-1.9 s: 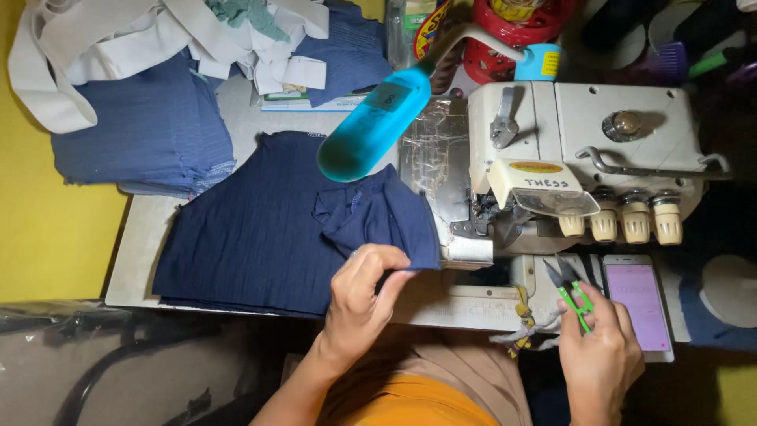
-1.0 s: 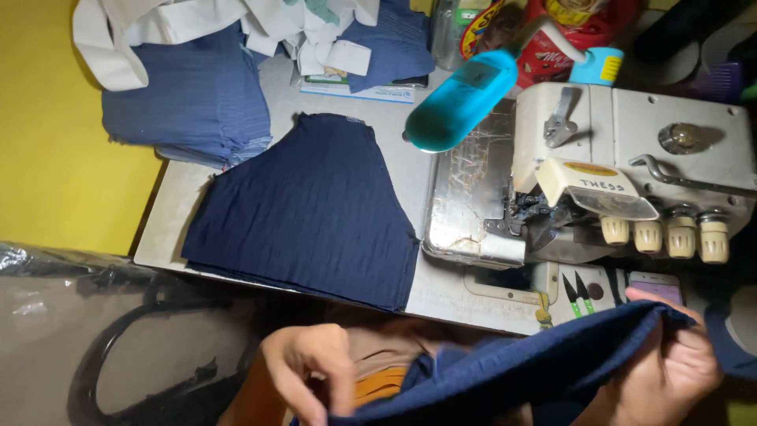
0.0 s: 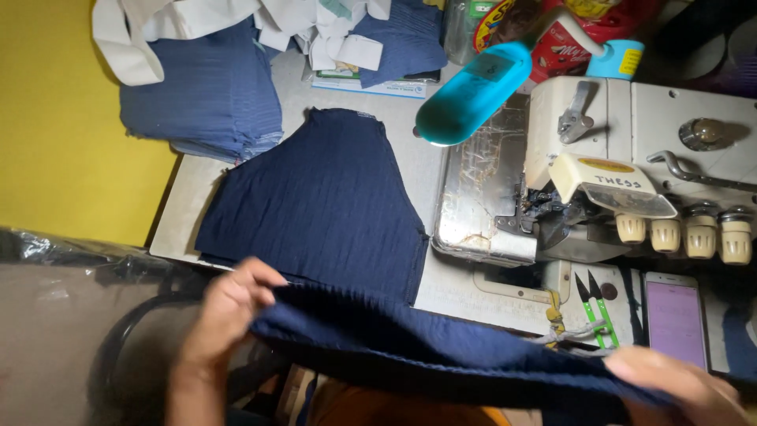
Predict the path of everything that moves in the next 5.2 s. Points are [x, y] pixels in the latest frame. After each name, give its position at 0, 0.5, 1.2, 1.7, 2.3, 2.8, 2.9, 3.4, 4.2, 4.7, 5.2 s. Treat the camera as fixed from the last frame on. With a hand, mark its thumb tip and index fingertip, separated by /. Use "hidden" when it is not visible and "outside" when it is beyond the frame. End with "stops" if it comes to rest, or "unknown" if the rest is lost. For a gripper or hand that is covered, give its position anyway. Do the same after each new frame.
navy fabric underwear piece: [444, 353] [323, 141] [318, 213] [325, 203] stops
navy fabric underwear piece: hidden hidden hidden hidden outside outside outside outside [527, 304] [525, 313] [530, 326]
left hand: [272, 293]/[281, 287] [62, 107]/[105, 120] [190, 243]/[204, 223] [322, 239]/[329, 232] [442, 264]/[449, 262] [481, 272]/[487, 272] [479, 274]/[484, 275] [575, 397]/[583, 393] [481, 284]/[488, 293] [457, 294]/[472, 289] [523, 352]/[523, 344]
right hand: outside/[611, 357] [466, 253]/[425, 238] [417, 303]/[393, 285] [515, 378]/[512, 382] outside outside outside outside [543, 313]/[563, 294] [581, 313]/[582, 334] [530, 337]/[549, 366]

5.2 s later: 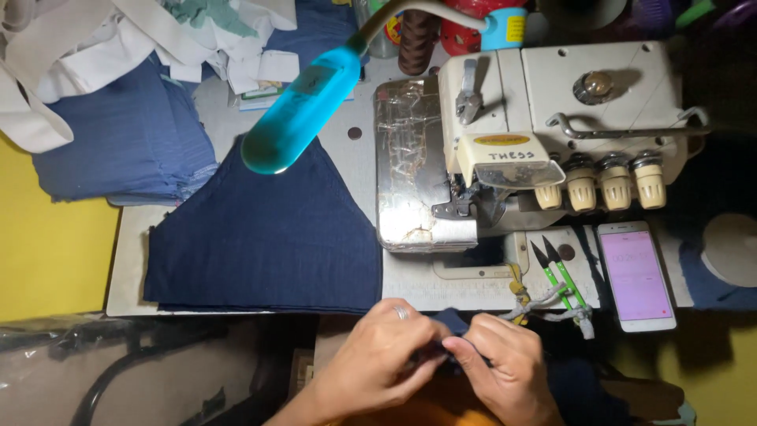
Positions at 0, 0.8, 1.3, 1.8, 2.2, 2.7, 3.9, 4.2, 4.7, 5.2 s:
navy fabric underwear piece: [450, 325] [330, 332] [392, 276] [397, 278] [400, 275] [406, 259] [408, 201] [414, 207] [407, 201] [407, 213]
left hand: [441, 356]/[441, 347] [220, 301]/[221, 310] [428, 180]/[426, 148] [444, 249]/[441, 201] [454, 234]/[447, 190] [448, 195]/[440, 145] [357, 133]/[347, 159] [410, 286]/[409, 294] [436, 264]/[440, 235] [435, 210]/[432, 165]
right hand: [449, 337]/[476, 362] [426, 372]/[447, 364] [441, 361]/[428, 357] [461, 373]/[447, 366] [474, 372]/[481, 386] [455, 358]/[490, 372] [460, 283]/[449, 272] [454, 305]/[453, 306] [457, 325]/[483, 296] [442, 312]/[453, 284]

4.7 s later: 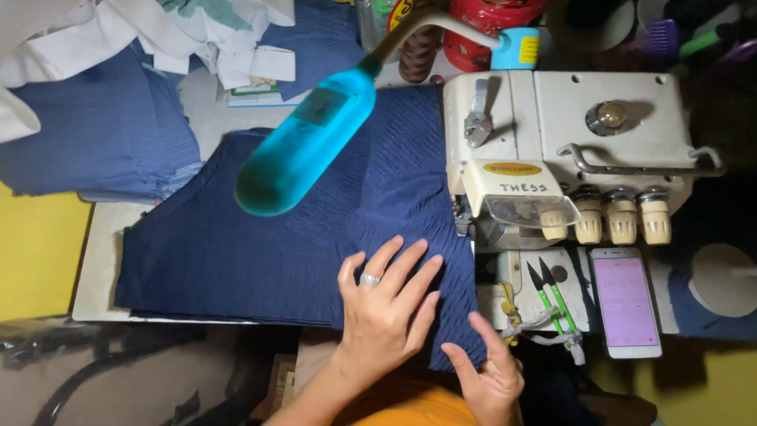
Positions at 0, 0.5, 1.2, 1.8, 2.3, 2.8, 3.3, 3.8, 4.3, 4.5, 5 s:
navy fabric underwear piece: [405, 219] [404, 232] [403, 209] [395, 188] [366, 206] [384, 204] [400, 238] [357, 216] [409, 252] [385, 231] [399, 255]
left hand: [435, 292]/[440, 261] [435, 234]/[434, 187] [427, 140]/[423, 98] [401, 103]/[394, 91] [426, 252]/[441, 213] [455, 275]/[472, 247] [424, 213]/[414, 188] [169, 148]/[174, 140] [427, 241]/[432, 217] [456, 272]/[442, 257] [459, 226]/[446, 220]
right hand: [448, 347]/[476, 320] [434, 336]/[447, 307] [441, 284]/[445, 257] [400, 280]/[417, 246] [428, 287]/[427, 282] [462, 299]/[463, 279] [445, 291]/[446, 286] [448, 290]/[449, 292] [455, 296]/[459, 280] [456, 294]/[458, 286] [500, 287]/[462, 276]

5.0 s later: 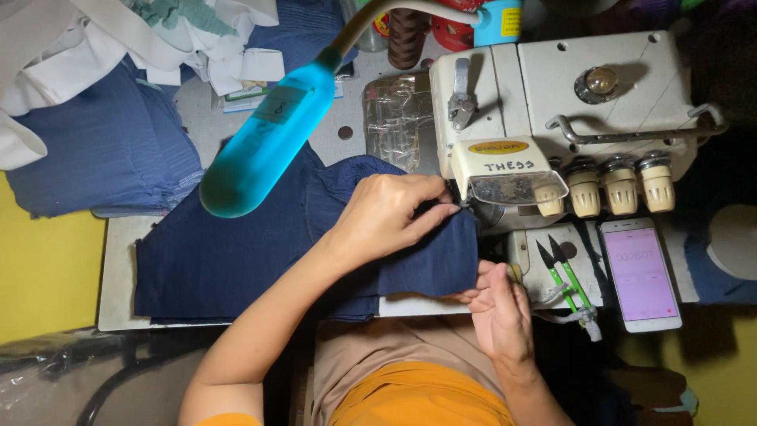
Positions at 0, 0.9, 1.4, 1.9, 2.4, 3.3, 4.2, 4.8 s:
green thread snips: [559, 270] [559, 270] [559, 270] [559, 270] [559, 270] [515, 263] [581, 272] [549, 272]
navy fabric underwear piece: [396, 243] [389, 243] [359, 232] [360, 227] [359, 194] [362, 203] [230, 213] [249, 237]
left hand: [450, 208]/[438, 204] [435, 212]/[423, 207] [443, 257]/[449, 218] [445, 257]/[443, 232] [437, 207]/[425, 172] [355, 160]/[351, 153] [177, 201]/[164, 122] [331, 312]/[357, 287]
right hand: [502, 266]/[464, 259] [448, 295]/[471, 259] [460, 301]/[457, 281] [461, 285]/[459, 261] [462, 260]/[455, 238] [545, 282]/[528, 256] [567, 278]/[591, 263] [533, 274]/[551, 263]

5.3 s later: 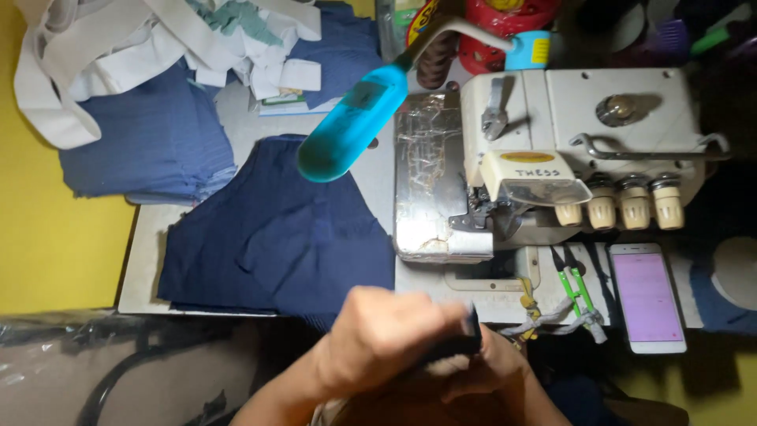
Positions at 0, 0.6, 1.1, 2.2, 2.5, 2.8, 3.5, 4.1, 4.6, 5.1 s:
navy fabric underwear piece: [432, 343] [403, 273] [402, 265] [420, 215] [427, 239] [420, 232] [430, 227] [432, 224] [429, 215] [420, 188]
left hand: [460, 355]/[464, 316] [478, 258]/[474, 221] [473, 249]/[467, 199] [401, 121]/[412, 91] [397, 282]/[390, 237] [355, 215]/[332, 178] [463, 277]/[458, 242] [475, 245]/[462, 194] [455, 166]/[455, 124] [473, 259]/[470, 234]
right hand: [446, 398]/[436, 364] [473, 292]/[460, 273] [469, 308]/[457, 297] [463, 287]/[454, 268] [479, 290]/[477, 273] [491, 296]/[477, 272] [494, 306]/[461, 278] [483, 289]/[483, 266] [468, 300]/[476, 269] [466, 286]/[480, 252]

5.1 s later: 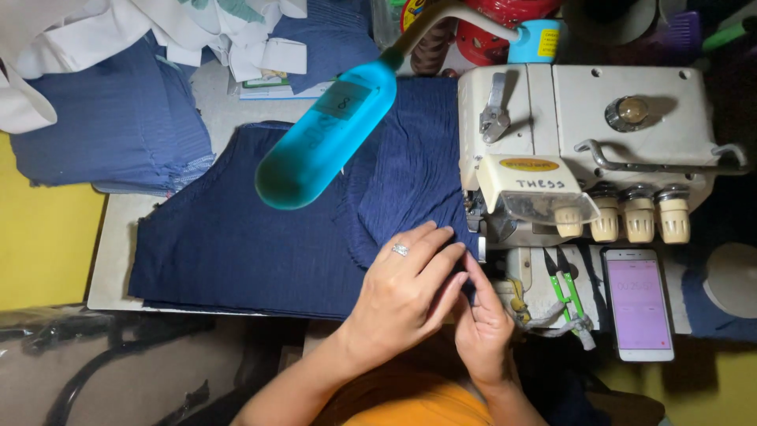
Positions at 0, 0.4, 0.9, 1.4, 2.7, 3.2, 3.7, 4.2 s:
white smartphone with pink screen: [639, 304] [639, 304] [639, 304] [662, 308] [694, 233] stops
navy fabric underwear piece: [408, 189] [408, 168] [420, 137] [428, 140] [393, 142] [402, 212] [391, 200] [416, 233]
left hand: [462, 275]/[460, 246] [453, 237]/[453, 203] [445, 178]/[453, 126] [433, 162]/[438, 117] [437, 183]/[449, 140] [415, 227]/[405, 180] [447, 278]/[476, 239] [450, 201]/[432, 176]
right hand: [454, 293]/[470, 257] [460, 276]/[463, 244] [592, 316]/[639, 298] [627, 339]/[708, 325] [462, 324]/[462, 316] [446, 282]/[435, 278] [454, 300]/[458, 284] [446, 289]/[456, 274]

